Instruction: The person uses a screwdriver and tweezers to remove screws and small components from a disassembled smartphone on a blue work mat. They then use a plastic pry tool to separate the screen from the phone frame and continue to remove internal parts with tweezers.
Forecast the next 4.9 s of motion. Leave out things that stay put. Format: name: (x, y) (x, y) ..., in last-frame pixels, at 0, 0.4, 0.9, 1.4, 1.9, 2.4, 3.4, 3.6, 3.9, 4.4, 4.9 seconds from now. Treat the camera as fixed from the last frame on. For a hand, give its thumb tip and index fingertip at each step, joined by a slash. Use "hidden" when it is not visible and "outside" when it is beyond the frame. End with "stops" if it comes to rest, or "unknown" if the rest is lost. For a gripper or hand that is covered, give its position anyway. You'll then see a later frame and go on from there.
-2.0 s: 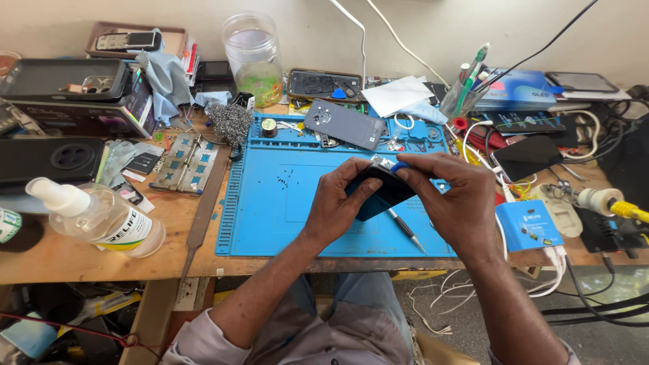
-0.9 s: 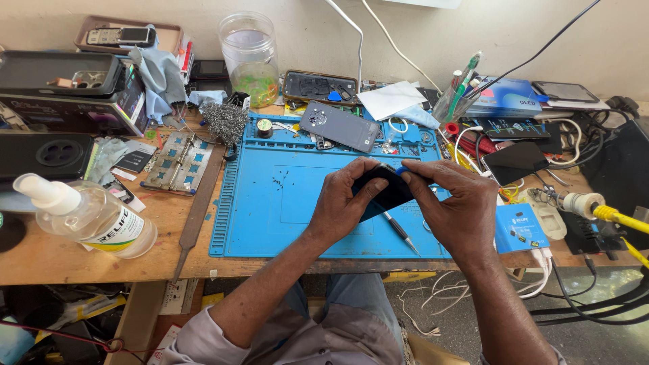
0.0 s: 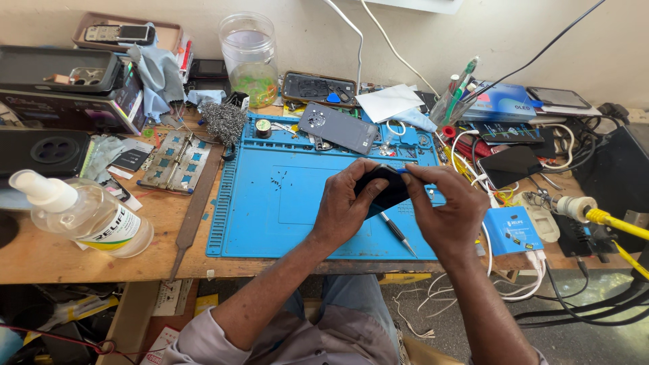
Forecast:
black smartphone without back cover: (383, 190) (385, 189) (389, 189) (390, 191) (390, 191) (390, 191) (390, 193) (390, 194) (385, 198) (338, 220) (333, 221)
blue plastic pry pick: (402, 171) (405, 173) (409, 173) (409, 174) (409, 174) (409, 174) (407, 176) (411, 178) (410, 188) (371, 201) (361, 202)
left hand: (386, 181)/(385, 175) (389, 181)/(388, 174) (391, 181)/(390, 175) (394, 185)/(391, 181) (393, 184)/(391, 179) (394, 183)/(393, 177) (397, 188)/(393, 180) (393, 189)/(392, 182) (387, 184)/(388, 174) (352, 199)/(353, 200) (345, 200)/(344, 201)
right hand: (407, 174)/(412, 164) (409, 177)/(412, 164) (413, 177)/(417, 165) (415, 178)/(417, 165) (414, 180)/(418, 166) (412, 176)/(417, 167) (413, 179)/(419, 173) (415, 182)/(421, 170) (414, 192)/(420, 177) (371, 205)/(374, 192) (362, 208)/(362, 195)

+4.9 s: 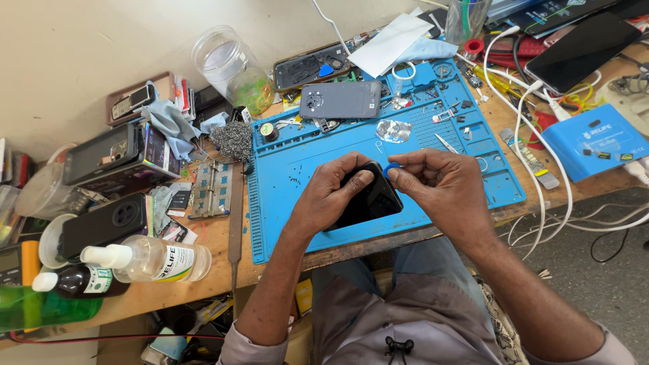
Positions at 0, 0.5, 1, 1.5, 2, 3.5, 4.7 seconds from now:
black smartphone without back cover: (367, 198) (368, 198) (367, 197) (362, 198) (357, 198) (359, 200) (354, 202)
blue plastic pry pick: (391, 169) (395, 170) (396, 170) (395, 170) (391, 170) (429, 174) (414, 185)
left hand: (372, 174)/(374, 174) (376, 174)/(375, 173) (379, 173)/(376, 175) (379, 175)/(373, 177) (381, 176)/(373, 175) (407, 188)/(398, 182) (401, 190)/(392, 182)
right hand: (393, 176)/(390, 162) (395, 175)/(394, 164) (397, 176)/(398, 166) (396, 176)/(398, 167) (394, 175)/(397, 167) (432, 177)/(434, 169) (413, 190)/(421, 185)

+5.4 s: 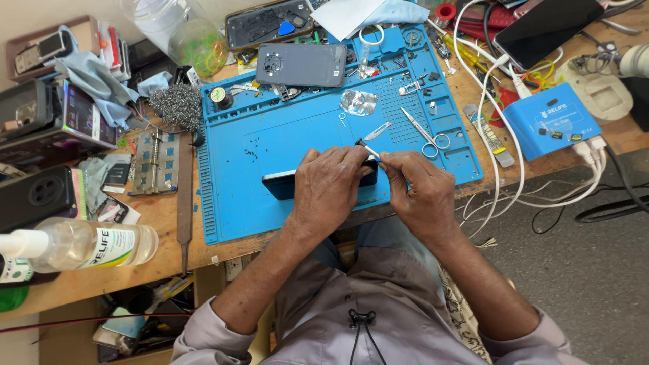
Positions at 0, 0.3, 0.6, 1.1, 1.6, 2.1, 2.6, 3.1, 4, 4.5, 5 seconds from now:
black smartphone without back cover: (320, 179) (324, 178) (330, 176) (357, 170) (350, 168) (372, 160) (340, 151) (335, 153) (353, 152) (369, 145) (373, 137)
blue plastic pry pick: hidden hidden hidden hidden hidden hidden (341, 118) (356, 125) (384, 135) (386, 133) (388, 131)
left hand: (368, 167)/(362, 159) (372, 166)/(365, 160) (374, 161)/(369, 151) (348, 173)/(342, 161) (342, 174)/(339, 166) (338, 162)/(342, 163) (336, 140)/(334, 111) (349, 135)/(334, 118) (379, 147)/(370, 134) (399, 142)/(386, 127) (402, 134)/(378, 123)
right hand: (384, 163)/(387, 158) (396, 166)/(384, 155) (393, 171)/(376, 158) (383, 175)/(365, 161) (369, 173)/(348, 163) (334, 180)/(318, 169) (348, 123)/(353, 113) (359, 131)/(362, 118) (389, 138)/(394, 132) (410, 145)/(392, 130) (407, 132)/(390, 121)

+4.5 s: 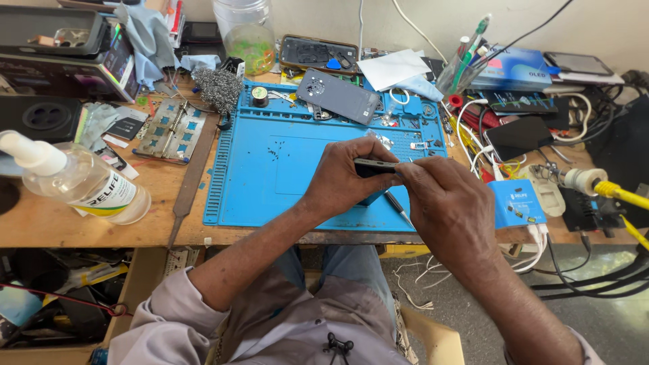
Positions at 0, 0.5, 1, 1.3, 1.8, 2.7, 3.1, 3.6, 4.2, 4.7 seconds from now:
black smartphone without back cover: (374, 175) (379, 171) (373, 170) (372, 156) (302, 183) (304, 183) (306, 184) stops
blue plastic pry pick: (395, 168) (396, 167) (388, 160) (383, 155) (361, 180) (361, 180) (360, 181) (363, 178) (370, 180) (354, 180)
left hand: (401, 180)/(393, 165) (404, 175)/(386, 160) (392, 174)/(381, 156) (391, 167)/(383, 147) (344, 189)/(350, 174) (343, 189)/(343, 183) (346, 190)/(347, 181) (341, 195)/(348, 174) (341, 190)/(344, 176) (348, 190)/(348, 175)
right hand: (411, 185)/(401, 167) (412, 173)/(403, 159) (380, 170)/(373, 160) (392, 158)/(389, 147) (359, 184)/(364, 181) (361, 186)/(366, 183) (361, 185)/(367, 180) (365, 179)/(365, 170) (370, 184)/(371, 174) (357, 183)/(355, 176)

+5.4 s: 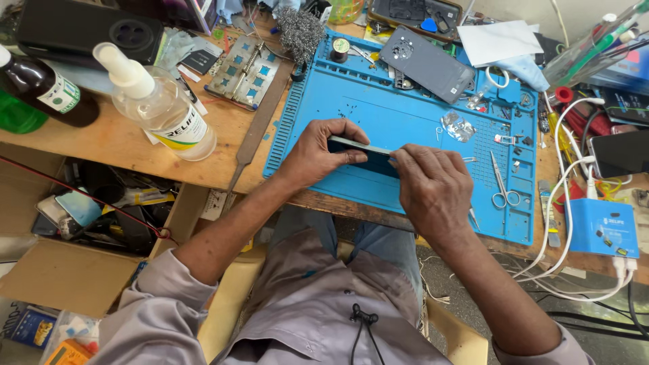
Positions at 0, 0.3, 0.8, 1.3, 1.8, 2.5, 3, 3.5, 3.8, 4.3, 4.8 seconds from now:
black smartphone without back cover: (377, 158) (379, 157) (373, 154) (395, 157) (378, 178) (378, 168) (381, 168) (393, 134) (397, 133) (400, 136) (383, 125)
blue plastic pry pick: (391, 159) (388, 153) (420, 147) (452, 142) (481, 137) stops
left hand: (366, 160)/(365, 145) (375, 159)/(373, 141) (377, 159)/(376, 134) (370, 151)/(372, 121) (352, 169)/(351, 163) (337, 177)/(347, 109) (345, 181)/(353, 107) (396, 174)/(392, 96) (410, 173)/(403, 89) (415, 174)/(406, 91) (375, 149)/(364, 69)
right hand: (398, 160)/(397, 154) (394, 156)/(395, 148) (375, 154)/(372, 142) (353, 147)/(345, 136) (416, 199)/(419, 152) (393, 204)/(398, 149) (396, 201)/(400, 145) (384, 181)/(406, 118) (433, 163)/(437, 130) (432, 161)/(437, 124) (387, 183)/(427, 101)

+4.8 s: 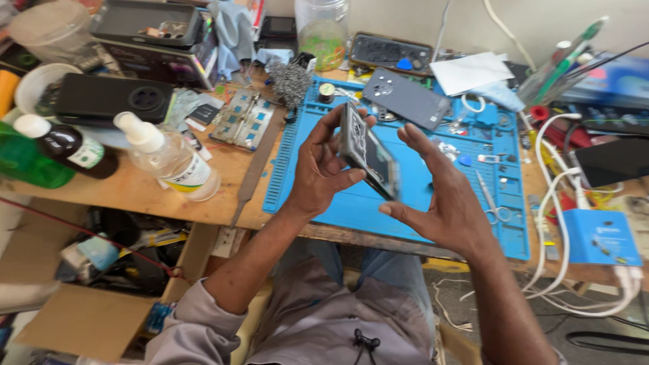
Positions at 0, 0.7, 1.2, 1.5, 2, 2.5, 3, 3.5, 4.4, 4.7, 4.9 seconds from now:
black smartphone without back cover: (370, 153) (368, 187) (371, 191) (370, 193) (370, 196) (380, 195) stops
black and silver precision screwdriver: hidden hidden hidden hidden (450, 206) (442, 162) (379, 162) (370, 162) (365, 157) stops
left hand: (365, 175)/(349, 105) (328, 203)/(336, 153) (330, 211)/(337, 160) (330, 214)/(337, 162) (327, 224)/(329, 171) (346, 225)/(344, 171) (350, 224)/(345, 171) (350, 223)/(345, 173) (382, 189)/(380, 140) (378, 188)/(376, 140) (378, 182)/(384, 138)
right hand: (382, 207)/(409, 129) (390, 221)/(392, 163) (393, 226)/(393, 169) (394, 228)/(394, 171) (462, 225)/(473, 211) (442, 186)/(498, 150) (386, 188)/(416, 151) (374, 187)/(397, 155) (371, 176)/(375, 140) stops

